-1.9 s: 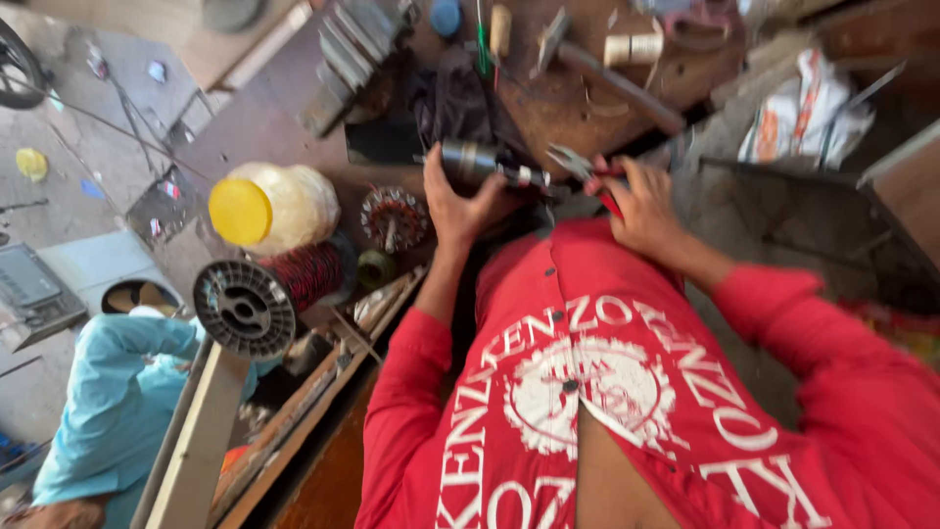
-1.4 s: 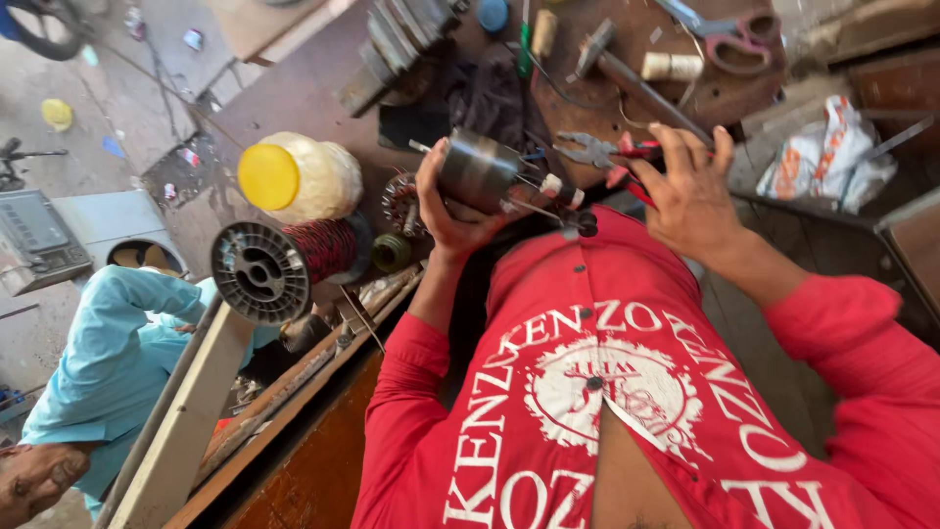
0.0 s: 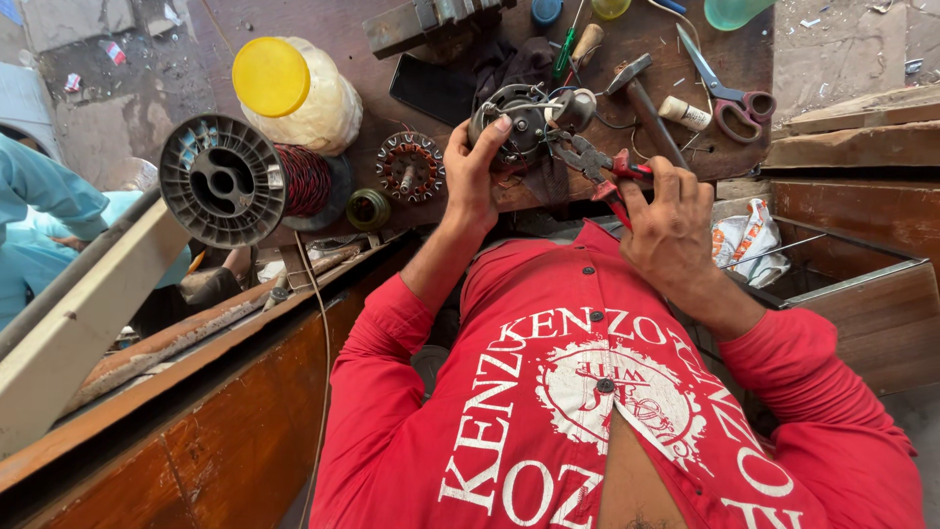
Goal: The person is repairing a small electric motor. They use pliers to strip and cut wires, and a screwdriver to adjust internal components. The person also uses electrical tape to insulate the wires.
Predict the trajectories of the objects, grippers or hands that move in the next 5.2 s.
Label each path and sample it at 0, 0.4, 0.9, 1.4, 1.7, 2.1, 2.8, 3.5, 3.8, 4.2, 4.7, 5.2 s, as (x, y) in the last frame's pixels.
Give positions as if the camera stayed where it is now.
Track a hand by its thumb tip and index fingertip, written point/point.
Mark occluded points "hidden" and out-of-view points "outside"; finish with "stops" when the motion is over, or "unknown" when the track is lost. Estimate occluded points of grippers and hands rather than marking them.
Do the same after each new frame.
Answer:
red-handled pliers: (605, 172) (640, 132) (595, 110) stops
left hand: (498, 122)/(494, 115) (508, 111)/(498, 112) (545, 144)/(495, 95) (541, 124)/(499, 88) (537, 127)/(495, 92) (534, 123)/(489, 88) (535, 117)/(486, 91) (535, 116)/(489, 97) (538, 117)/(493, 101) (534, 114)/(491, 100) (535, 112)/(491, 95) (526, 113)/(483, 98)
right hand: (636, 212)/(625, 175) (657, 176)/(645, 138) (576, 145)/(578, 135) (559, 141)/(565, 134) (572, 142)/(567, 125) (574, 131)/(563, 124) (558, 132)/(547, 130) (559, 113)/(553, 119) (550, 121)/(546, 125) (547, 122)/(551, 114) (548, 118)/(546, 120) (535, 119)/(535, 120)

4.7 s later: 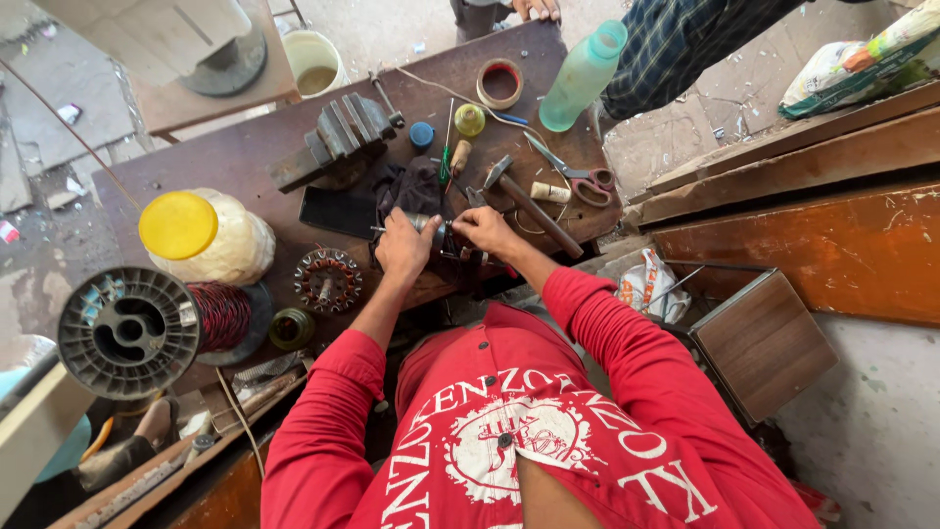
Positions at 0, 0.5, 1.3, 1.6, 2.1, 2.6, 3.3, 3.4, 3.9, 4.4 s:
small cylindrical electric motor: (438, 234) (424, 231) (418, 229) (422, 230) (427, 234) (428, 236) (427, 242) (425, 248) (396, 274) (400, 240)
left hand: (439, 219)/(399, 213) (432, 221)/(394, 216) (426, 222)/(386, 211) (428, 220)/(386, 209) (431, 221)/(389, 211) (437, 227)/(395, 215) (440, 239)/(389, 220) (443, 256)/(385, 226) (382, 280)/(379, 256) (377, 248)/(408, 239)
right hand: (450, 221)/(450, 224) (440, 224)/(441, 225) (441, 220)/(443, 216) (443, 224)/(443, 220) (445, 222)/(447, 216) (451, 234)/(453, 227) (457, 220)/(461, 215) (453, 219)/(459, 215) (480, 260)/(478, 253) (423, 265)/(428, 250)

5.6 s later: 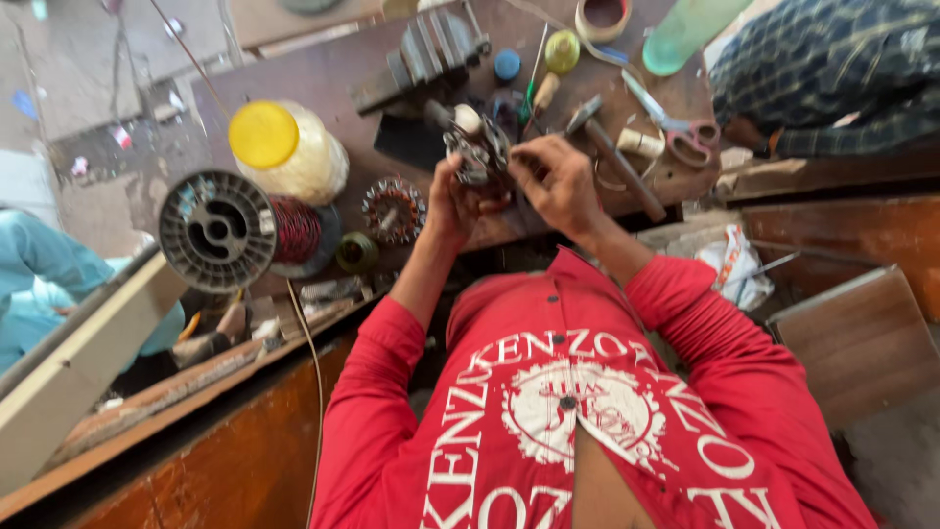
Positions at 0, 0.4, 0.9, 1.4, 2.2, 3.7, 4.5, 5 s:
small cylindrical electric motor: (477, 151) (489, 159) (503, 153) (502, 152) (501, 156) (456, 146) (448, 152) (445, 158)
left hand: (453, 155)/(491, 153) (474, 161)/(492, 159) (485, 160)/(488, 149) (488, 155)/(485, 149) (485, 159)/(487, 155) (424, 155)/(466, 143) (416, 155)/(462, 151) (402, 163)/(456, 161)
right hand: (514, 164)/(516, 153) (516, 166)/(525, 155) (528, 168)/(540, 156) (529, 158)/(541, 145) (525, 163)/(543, 149) (475, 149)/(502, 123) (469, 139)/(471, 156) (466, 136)/(461, 156)

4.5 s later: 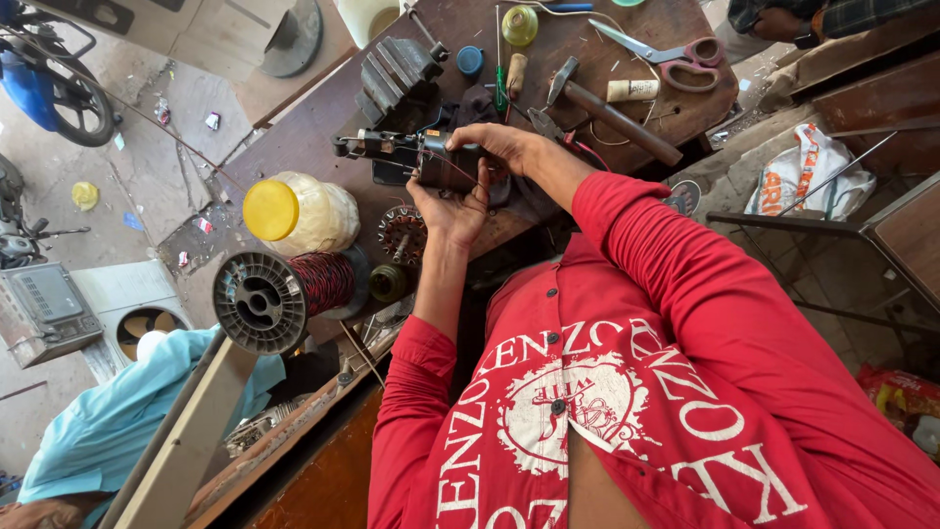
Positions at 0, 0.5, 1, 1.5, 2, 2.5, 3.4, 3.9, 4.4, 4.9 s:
small cylindrical electric motor: (439, 159) (439, 165) (436, 170) (438, 168) (427, 189) (429, 184) (425, 185) (434, 184) (436, 176) (441, 169)
left hand: (411, 172)/(454, 152) (402, 182)/(454, 163) (397, 186)/(459, 167) (401, 177)/(450, 161) (396, 185)/(452, 174) (394, 181)/(462, 173) (392, 182)/(460, 178) (398, 177)/(466, 176) (394, 170)/(461, 165) (402, 161)/(466, 159)
right hand: (453, 141)/(463, 155) (448, 140)/(453, 159) (470, 145)/(462, 156) (484, 145)/(463, 145) (468, 182)/(440, 161) (471, 178)/(446, 158) (494, 147)/(479, 131) (476, 169)/(449, 156) (482, 163)/(456, 147) (492, 157)/(465, 143)

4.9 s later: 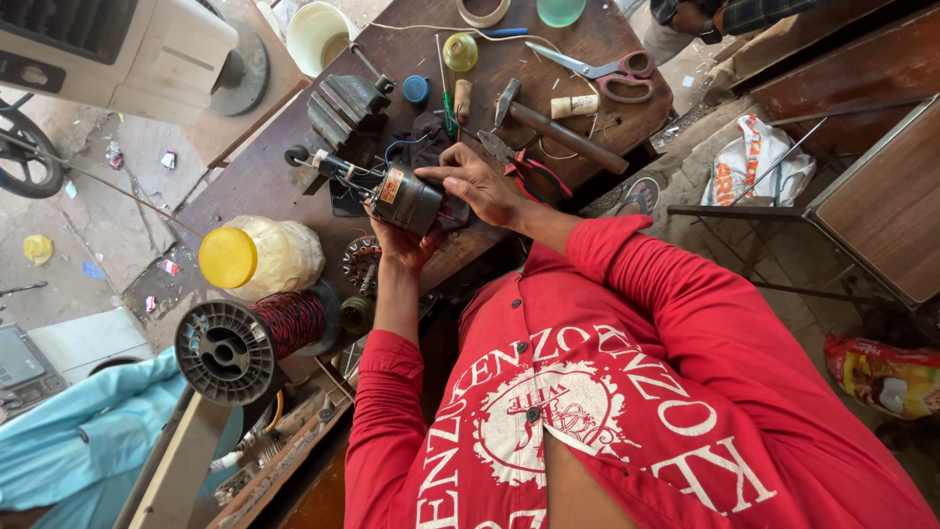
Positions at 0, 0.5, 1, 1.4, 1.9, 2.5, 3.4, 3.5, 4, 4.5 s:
small cylindrical electric motor: (402, 198) (416, 177) (421, 169) (421, 170) (413, 169) (413, 184) (415, 187) (417, 188) (434, 195) (443, 186)
left hand: (364, 194)/(427, 185) (371, 193)/(416, 178) (380, 198)/(431, 177) (381, 194)/(432, 179) (390, 189)/(421, 173) (403, 196)/(405, 192) (426, 194)/(388, 192) (434, 195)/(386, 194) (459, 196)/(407, 194) (472, 192)/(407, 191)
right hand: (450, 183)/(423, 172) (434, 169)/(434, 148) (429, 187)/(443, 138) (432, 185)/(440, 138) (427, 184)/(440, 137) (439, 213)/(439, 192) (485, 171)/(498, 168) (496, 238)/(507, 224) (467, 209)/(469, 200) (473, 204)/(472, 194)

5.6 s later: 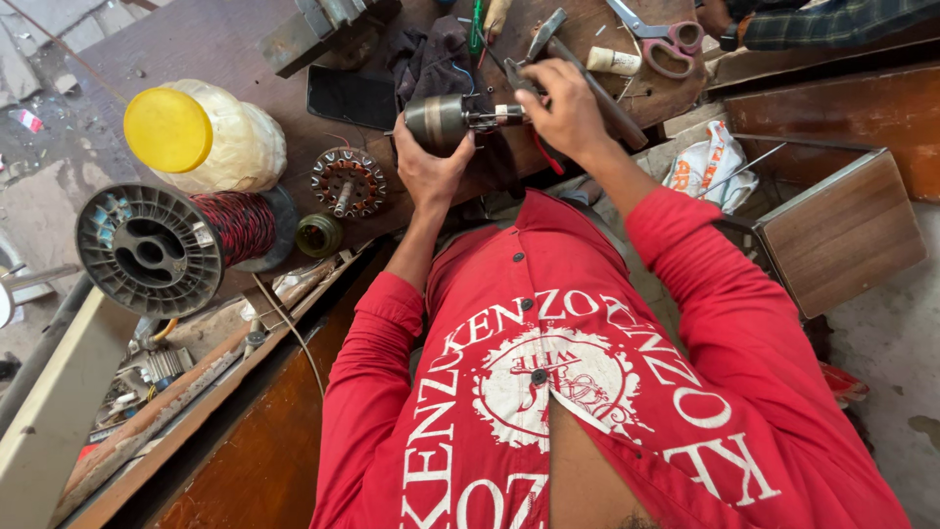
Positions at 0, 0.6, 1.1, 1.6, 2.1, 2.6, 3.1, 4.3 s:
small cylindrical electric motor: (445, 121) (417, 126) (415, 118) (418, 121) (415, 122) (412, 118) (413, 104) (414, 105)
left hand: (467, 134)/(401, 110) (394, 140)/(408, 126) (388, 131)/(412, 121) (390, 135)/(419, 124) (388, 133)/(416, 123) (386, 126)/(412, 117) (393, 122)/(402, 118) (397, 122)/(398, 117)
right hand: (520, 96)/(524, 76) (464, 136)/(460, 123) (445, 131)/(449, 117) (453, 130)/(466, 101) (443, 139)/(448, 118) (440, 129)/(449, 108) (452, 145)/(452, 127) (447, 107)/(454, 96)

